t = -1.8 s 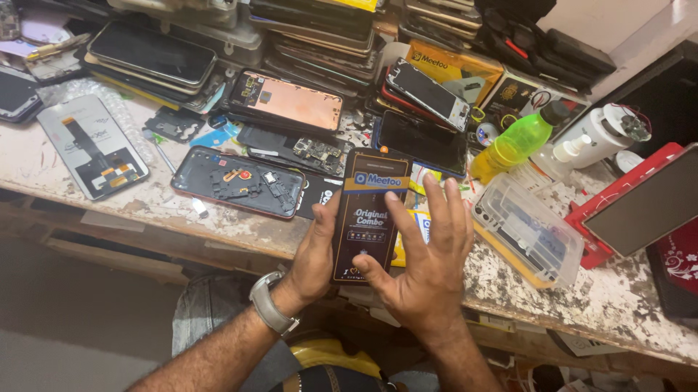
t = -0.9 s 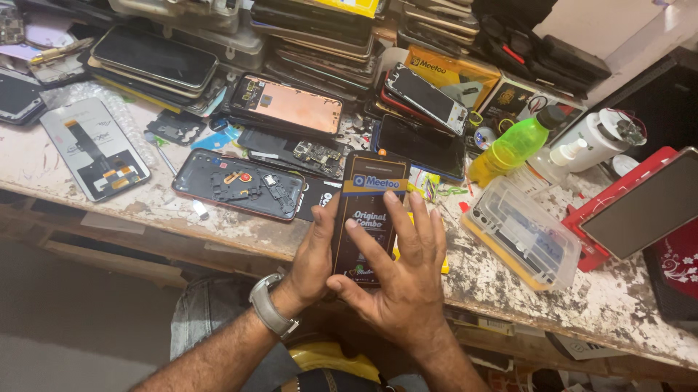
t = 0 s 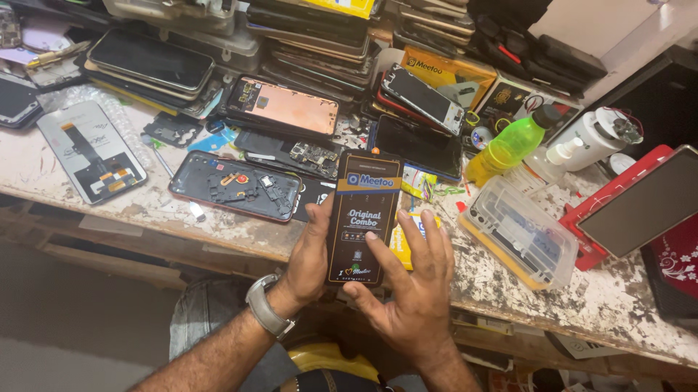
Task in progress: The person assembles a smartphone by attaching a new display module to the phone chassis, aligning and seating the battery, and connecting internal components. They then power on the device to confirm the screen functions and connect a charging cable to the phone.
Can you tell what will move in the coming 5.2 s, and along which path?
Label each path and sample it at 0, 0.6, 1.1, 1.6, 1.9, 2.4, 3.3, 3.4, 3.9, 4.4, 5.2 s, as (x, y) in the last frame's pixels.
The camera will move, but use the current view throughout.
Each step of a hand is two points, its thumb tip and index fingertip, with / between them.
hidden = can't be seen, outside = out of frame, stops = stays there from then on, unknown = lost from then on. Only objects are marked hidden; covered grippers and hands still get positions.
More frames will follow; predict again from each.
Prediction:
left hand: (309, 204)/(360, 186) (313, 204)/(369, 192) (313, 201)/(365, 185) (310, 197)/(369, 184) (311, 203)/(369, 188) (312, 204)/(369, 188) (313, 196)/(361, 180) (313, 196)/(361, 180) (316, 205)/(370, 183) (314, 208)/(371, 189) (325, 208)/(373, 191)
right hand: (345, 288)/(372, 236) (331, 299)/(349, 246) (352, 294)/(389, 237) (378, 276)/(414, 228) (359, 282)/(412, 226) (344, 277)/(404, 220) (400, 290)/(417, 260) (398, 292)/(418, 260) (334, 311)/(354, 255) (360, 303)/(385, 256) (410, 287)/(426, 238)

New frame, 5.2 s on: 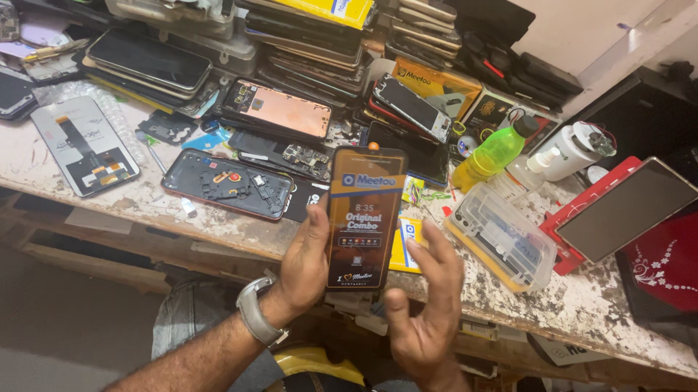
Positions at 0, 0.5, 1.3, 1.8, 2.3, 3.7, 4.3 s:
smartphone with printed screen film and open back: (363, 218) (369, 223) (408, 238) hidden hidden (352, 169) (512, 155)
left hand: (313, 205)/(361, 192) (319, 210)/(364, 191) (391, 249)/(396, 216) unknown
right hand: (394, 284)/(410, 238) (350, 336)/(360, 296) (465, 296)/(442, 276) unknown

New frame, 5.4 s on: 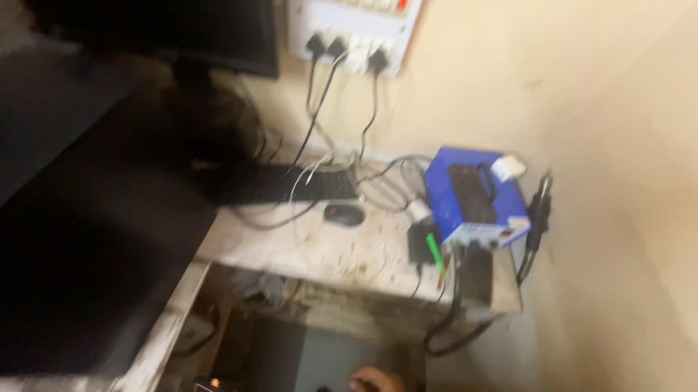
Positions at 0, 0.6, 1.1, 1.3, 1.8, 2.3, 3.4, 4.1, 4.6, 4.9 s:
smartphone with printed screen film and open back: (209, 387) (251, 323) (241, 286) (252, 269) (269, 254) (270, 253) (269, 182) (257, 217) (243, 227) (242, 229)
white charging cable: (316, 125) (316, 125) (318, 122) (321, 113) (357, 126) (355, 76) (308, 106) (289, 104) (299, 112) (301, 119)
left hand: (257, 349)/(210, 311) (283, 338)/(254, 300) (269, 304)/(247, 271) (275, 294)/(255, 261) (293, 280)/(269, 246) (295, 276)/(273, 244) (259, 177)/(303, 168) (254, 221)/(287, 207) (248, 236)/(272, 217) (243, 240)/(271, 221)
right hand: (351, 376)/(354, 376) (410, 234)/(408, 232) (399, 125)/(400, 133) (403, 122)/(403, 127) (419, 191)/(426, 190) (449, 143)/(450, 138) (440, 201)/(439, 192) (553, 206)/(571, 192) (408, 144)/(399, 148) (399, 140)/(391, 143)

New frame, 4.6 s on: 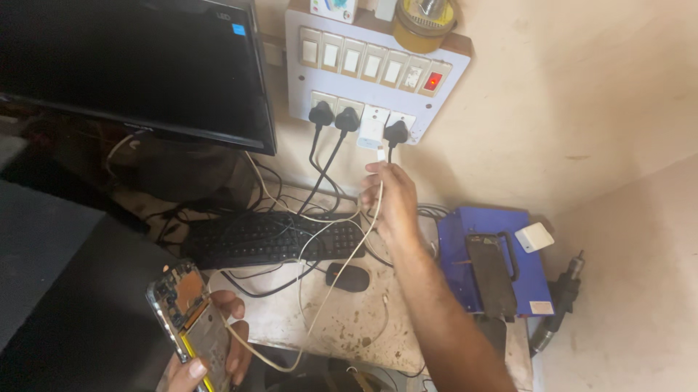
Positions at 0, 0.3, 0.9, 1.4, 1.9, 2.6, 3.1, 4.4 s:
smartphone with printed screen film and open back: (194, 327) (192, 328) (199, 326) (204, 324) (204, 326) (201, 324) (204, 321) (278, 347)
white charging cable: (330, 289) (328, 281) (323, 280) (332, 282) (324, 280) (326, 274) (327, 274) (304, 240)
white charger adapter: (371, 132) (371, 132) (371, 132) (361, 155) (368, 139) (371, 139) (372, 139) (332, 149)
left hand: (208, 348)/(230, 291) (200, 353)/(228, 294) (209, 352)/(233, 297) (217, 360)/(242, 298) (217, 358)/(245, 299) (219, 354)/(244, 295) (218, 356)/(243, 295) outside/(300, 317)
right hand: (382, 165)/(370, 168) (369, 158)/(358, 161) (369, 148)/(357, 151) (370, 158)/(359, 166) (378, 142)/(364, 152) (379, 140)/(368, 152) (381, 141)/(369, 154) (309, 240)/(284, 239)

